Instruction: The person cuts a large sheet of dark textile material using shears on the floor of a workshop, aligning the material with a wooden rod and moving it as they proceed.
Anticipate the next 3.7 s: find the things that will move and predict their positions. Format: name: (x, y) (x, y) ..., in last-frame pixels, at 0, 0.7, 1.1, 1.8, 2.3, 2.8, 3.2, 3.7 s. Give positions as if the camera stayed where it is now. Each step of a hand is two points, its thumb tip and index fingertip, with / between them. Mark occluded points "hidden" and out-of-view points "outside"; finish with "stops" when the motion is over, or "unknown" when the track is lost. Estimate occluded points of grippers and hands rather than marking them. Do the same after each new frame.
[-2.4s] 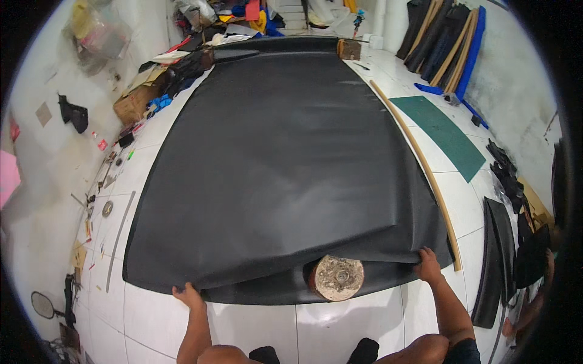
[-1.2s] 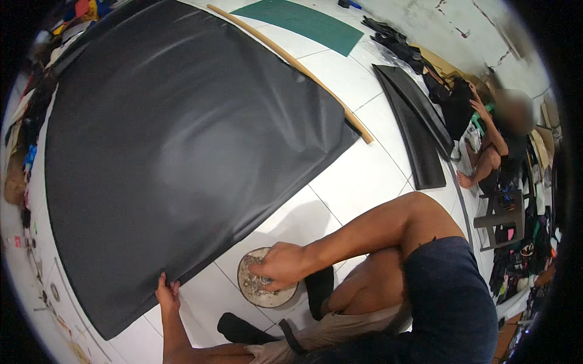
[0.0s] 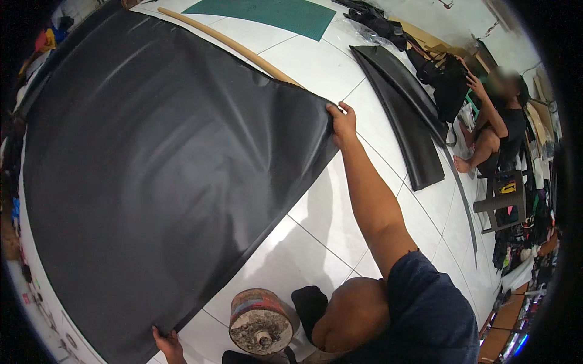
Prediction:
large black synthetic leather sheet: (159, 155) (155, 163) (169, 168) (165, 158) (165, 175) (151, 213) (100, 250) (96, 263)
left hand: (152, 328)/(157, 322) (150, 342)/(152, 336) (150, 343)/(153, 341) (157, 344)/(154, 341) (152, 343)/(156, 342) (155, 337)/(158, 339) (145, 348)/(152, 349) (148, 348)/(154, 352)
right hand: (328, 106)/(335, 104) (321, 129)/(328, 130) (328, 132)/(336, 131) (330, 133)/(335, 132) (332, 129)/(338, 129) (257, 252)/(248, 245) (257, 244)/(249, 239) (265, 233)/(258, 228)

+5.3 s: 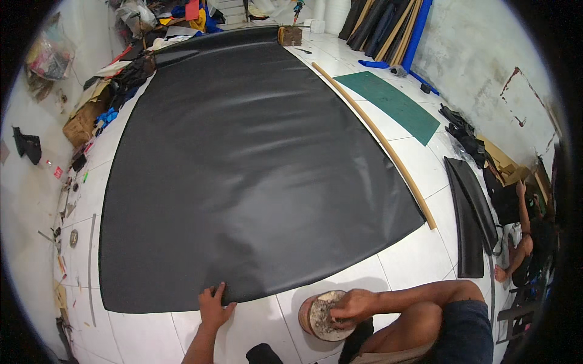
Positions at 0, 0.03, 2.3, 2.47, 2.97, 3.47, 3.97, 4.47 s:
large black synthetic leather sheet: (246, 159) (247, 160) (228, 107) stops
rusty red tin can weight: (326, 316) (326, 314) hidden (308, 247) stops
left hand: (234, 305)/(224, 289) (233, 305)/(223, 287) (333, 13)/(321, 20) (341, 19)/(332, 27) (362, 66)/(357, 76) (325, 5)/(321, 11) (356, 12)/(356, 16) (335, 40)/(334, 43)
right hand: (338, 326)/(338, 315) (337, 322)/(337, 311) (484, 178)/(484, 189) (482, 150)/(483, 159) (419, 41)/(421, 44) (351, 14)/(349, 17) (338, 4)/(337, 8) (301, 42)/(303, 45)

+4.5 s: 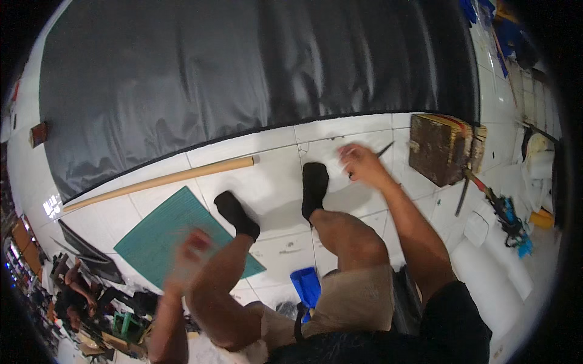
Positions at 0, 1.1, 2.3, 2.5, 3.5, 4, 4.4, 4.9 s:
large black synthetic leather sheet: (237, 55) (288, 49) (213, 63) (208, 62) (130, 63) (130, 63) (138, 51) (147, 54)
long light brown rod: (150, 184) (150, 184) (150, 184) (150, 184) (125, 152) (143, 166) (146, 123) outside
left hand: (201, 251)/(205, 244) (155, 156)/(151, 155) (165, 151)/(146, 153) (170, 149)/(149, 152) (143, 152)/(132, 158) (145, 173)/(144, 174) (142, 144)/(127, 149) (149, 141)/(131, 146)
right hand: (339, 161)/(342, 164) (484, 120)/(481, 120) (340, 116)/(338, 110) (350, 117)/(348, 112) (208, 146)/(199, 130) (221, 147)/(210, 134) (229, 112)/(220, 100) (296, 56)/(303, 41)

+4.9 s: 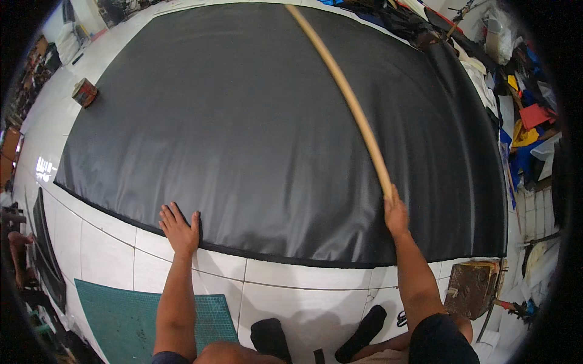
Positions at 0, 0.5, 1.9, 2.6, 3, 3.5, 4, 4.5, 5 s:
large black synthetic leather sheet: (264, 118) (246, 116) (275, 108) (253, 116) (272, 124) (272, 124) (272, 124) (368, 144) (362, 174)
long light brown rod: (353, 105) (358, 104) (358, 105) (224, 159) (177, 260) (190, 277) (182, 277) stops
black-handled shears: (402, 318) (402, 318) (402, 318) (402, 318) (402, 318) (402, 318) (402, 318) (419, 312) (383, 300)
left hand: (196, 214)/(171, 203) (199, 212)/(174, 202) (191, 223)/(175, 208) (196, 228)/(172, 222) (212, 266)/(208, 267) (167, 259)/(145, 251) (337, 261)/(343, 233) (360, 272)/(358, 245) (359, 267)/(363, 259)
right hand: (388, 198)/(396, 186) (380, 182)/(388, 169) (403, 210)/(411, 192) (342, 255)/(341, 233) (292, 297)/(276, 277) (396, 235)/(396, 226) (399, 302)/(404, 302) (391, 321)/(398, 324) (367, 322)/(368, 326)

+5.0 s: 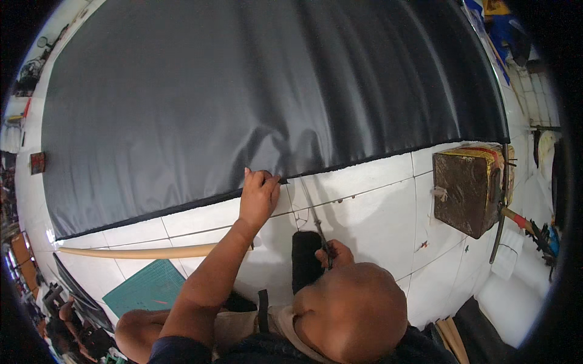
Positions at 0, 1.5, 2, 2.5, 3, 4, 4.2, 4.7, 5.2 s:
large black synthetic leather sheet: (237, 82) (236, 75) (235, 62) (236, 45) (232, 48) (222, 41) (220, 39) (228, 44) (227, 54)
black-handled shears: (318, 224) (290, 202) (285, 184) (282, 161) (276, 127) (263, 76) (258, 61) (256, 50) (288, 78)
left hand: (278, 188)/(279, 177) (276, 189)/(280, 184) (272, 199)/(280, 185) (267, 202)/(275, 188) (271, 205)/(280, 183) (290, 208)/(289, 179) (291, 208)/(290, 180) (289, 210)/(290, 181) (276, 140)/(249, 115)
right hand: (319, 250)/(323, 254) (284, 217)/(292, 224) (278, 198)/(288, 208) (273, 176)/(282, 187) (265, 141)/(274, 156) (255, 89)/(267, 110) (251, 74)/(262, 96) (247, 59)/(257, 82) (284, 97)/(288, 113)

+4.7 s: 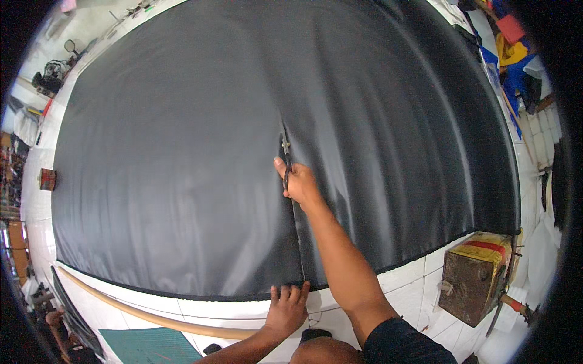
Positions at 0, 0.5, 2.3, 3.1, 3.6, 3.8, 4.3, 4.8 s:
large black synthetic leather sheet: (255, 136) (253, 145) (256, 144) (250, 128) (245, 132) (244, 128) (246, 96) (249, 87)
black-handled shears: (286, 151) (318, 192) (291, 167) (283, 143) (273, 91) (273, 92) (270, 91) (275, 99)
left hand: (303, 308)/(306, 283) (297, 247)/(273, 221) (276, 244)/(270, 227) (310, 259)/(300, 234) (311, 260)/(302, 234) (310, 261)/(300, 235) (264, 128)/(244, 111) (269, 142)/(248, 122)
right hand: (275, 159)/(283, 182) (312, 212)/(313, 225) (290, 174)/(293, 196) (272, 146)/(283, 169) (262, 91)/(270, 111) (265, 93)/(271, 112) (264, 94)/(272, 115) (268, 112)/(274, 125)

